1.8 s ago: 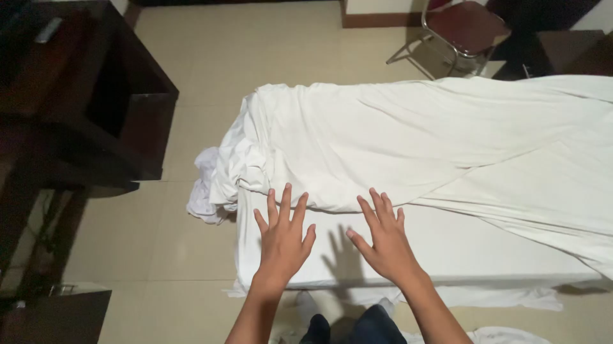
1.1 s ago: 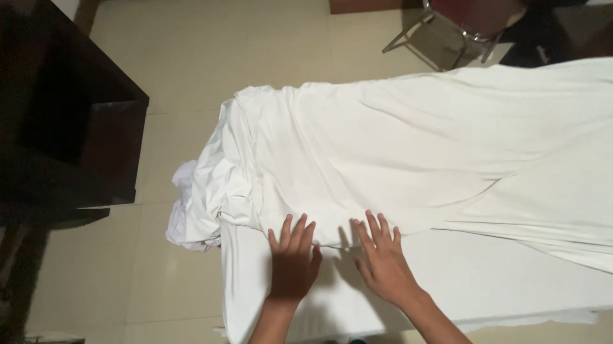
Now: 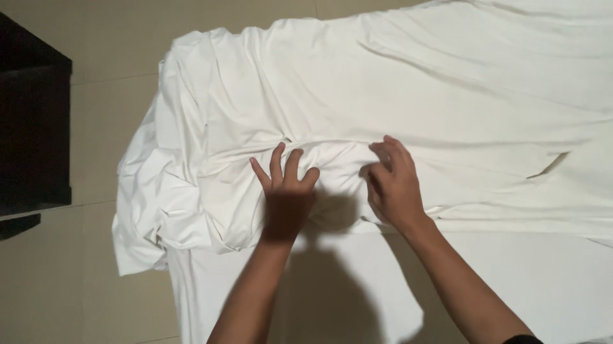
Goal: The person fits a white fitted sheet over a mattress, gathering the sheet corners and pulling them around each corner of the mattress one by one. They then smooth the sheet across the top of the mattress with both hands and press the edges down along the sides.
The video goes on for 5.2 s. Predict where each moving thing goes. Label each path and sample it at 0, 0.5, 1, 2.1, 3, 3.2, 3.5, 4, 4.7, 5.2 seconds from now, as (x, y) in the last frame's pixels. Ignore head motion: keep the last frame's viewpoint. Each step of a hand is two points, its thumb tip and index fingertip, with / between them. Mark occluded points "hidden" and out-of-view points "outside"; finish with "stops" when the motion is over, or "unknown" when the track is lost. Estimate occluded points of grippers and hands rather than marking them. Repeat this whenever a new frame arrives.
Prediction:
white fitted sheet: (436, 124) (439, 129) (449, 131) (450, 132) (467, 135) (478, 149) (480, 167) (493, 192) stops
left hand: (304, 183)/(309, 176) (320, 208)/(320, 183) (328, 248)/(327, 226) (322, 205)/(321, 191) (289, 283)/(292, 281) (280, 329)/(282, 326) outside outside outside outside
right hand: (369, 176)/(370, 171) (358, 227)/(357, 211) (400, 280)/(390, 268) (360, 285)/(353, 272) (357, 301)/(345, 290) outside outside outside outside outside

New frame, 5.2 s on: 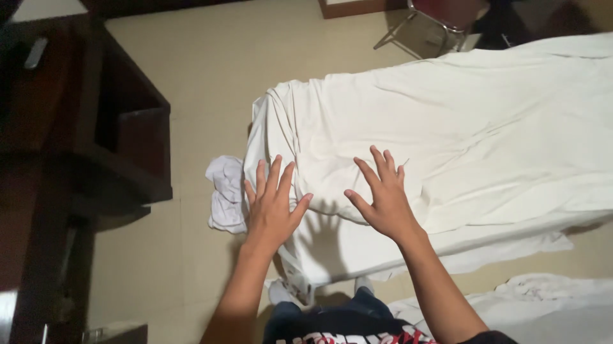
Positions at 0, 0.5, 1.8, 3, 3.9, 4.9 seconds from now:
white fitted sheet: (441, 134) (441, 134) (441, 134) (400, 167) (395, 142) (394, 132)
left hand: (309, 197)/(290, 164) (295, 206)/(286, 170) (291, 207)/(300, 172) (323, 222)/(335, 198) (316, 200)/(328, 192) (332, 184)/(335, 179)
right hand: (347, 194)/(355, 160) (342, 215)/(359, 183) (337, 239)/(363, 217) (341, 228)/(348, 207) (349, 216)/(346, 205) (346, 185)/(347, 179)

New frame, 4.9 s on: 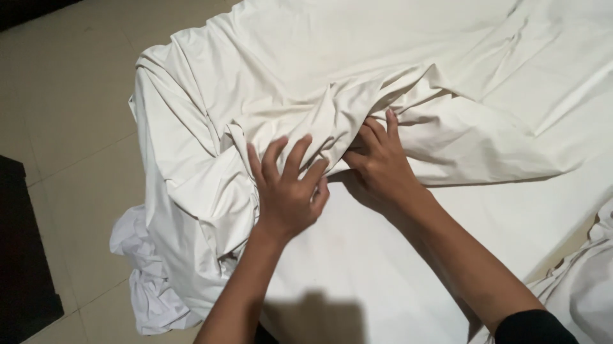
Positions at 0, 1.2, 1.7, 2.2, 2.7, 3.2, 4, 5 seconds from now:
white fitted sheet: (388, 48) (414, 88) (395, 65) (399, 66) (414, 103) (417, 117) (396, 92) (394, 165)
left hand: (322, 179)/(326, 165) (333, 262)/(323, 239) (318, 192)/(312, 187) (320, 196)/(319, 197) (316, 278)/(319, 277) (326, 290)/(326, 283) (333, 271)/(336, 235) outside
right hand: (349, 170)/(347, 158) (372, 221)/(369, 214) (348, 219)/(346, 183) (359, 205)/(354, 192) (377, 274)/(369, 272) (390, 307)/(396, 312) (362, 257)/(355, 220) outside

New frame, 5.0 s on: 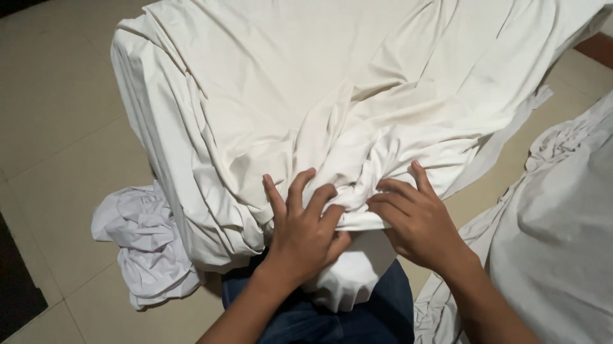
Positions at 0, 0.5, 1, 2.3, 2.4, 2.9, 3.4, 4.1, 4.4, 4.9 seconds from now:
white fitted sheet: (350, 48) (337, 29) (340, 28) (353, 43) (352, 39) (320, 40) (304, 44) (343, 97) (348, 132) (340, 153)
left hand: (345, 233)/(338, 213) (307, 148)/(314, 129) (321, 172)/(319, 164) (326, 184)/(324, 174) (313, 169)/(310, 161) (335, 210)/(323, 163) (324, 202)/(321, 162) (350, 302)/(351, 281) outside/(369, 337) outside
right hand: (389, 221)/(372, 207) (347, 190)/(342, 147) (359, 160)/(351, 155) (371, 194)/(378, 191) (364, 210)/(359, 181) (343, 181)/(332, 153) (339, 180)/(333, 158) (371, 285)/(364, 270) outside/(380, 327) outside/(372, 332)

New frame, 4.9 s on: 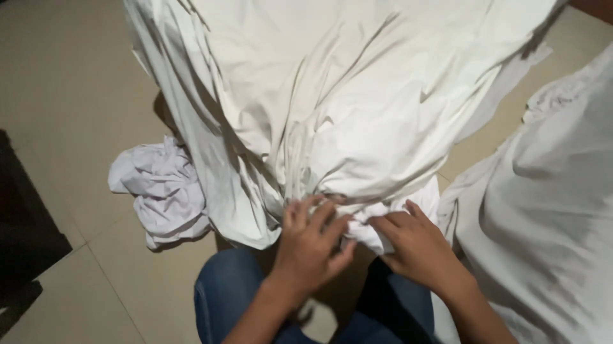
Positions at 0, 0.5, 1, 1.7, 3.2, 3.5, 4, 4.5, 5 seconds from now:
white fitted sheet: (330, 43) (307, 32) (295, 34) (292, 32) (314, 67) (308, 65) (300, 63) (296, 54) (294, 41)
left hand: (350, 244)/(348, 218) (321, 198)/(317, 190) (331, 199)/(326, 178) (295, 161)/(294, 138) (330, 261)/(336, 250) (303, 218)/(298, 205) (289, 233)/(292, 219) (292, 222)/(293, 208) (298, 222)/(298, 209)
right hand: (387, 257)/(366, 220) (359, 215)/(363, 181) (354, 187)/(346, 168) (329, 181)/(340, 158) (344, 266)/(349, 256) (357, 236)/(356, 221) (317, 243)/(301, 230) (319, 230)/(312, 219) (354, 225)/(348, 217)

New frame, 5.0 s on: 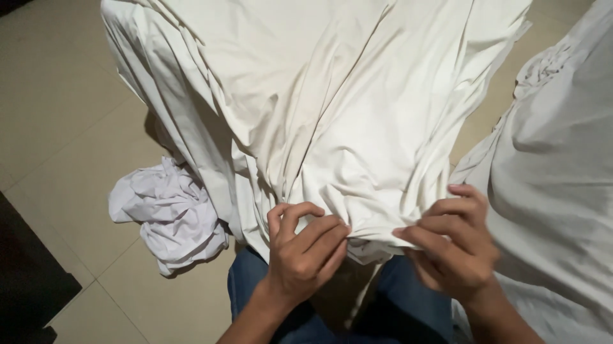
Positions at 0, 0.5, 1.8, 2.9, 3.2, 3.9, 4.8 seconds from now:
white fitted sheet: (321, 53) (317, 58) (313, 59) (301, 60) (304, 57) (307, 77) (325, 98)
left hand: (344, 239)/(346, 226) (331, 218)/(331, 206) (309, 220)/(302, 198) (261, 172)/(259, 159) (270, 139)/(269, 126) (344, 222)/(316, 175) (398, 265)/(400, 248)
right hand: (404, 234)/(402, 228) (330, 257)/(337, 233) (378, 211)/(401, 191) (365, 177)/(373, 168) (390, 131)/(411, 125) (392, 180)/(382, 158) (387, 253)/(399, 228)

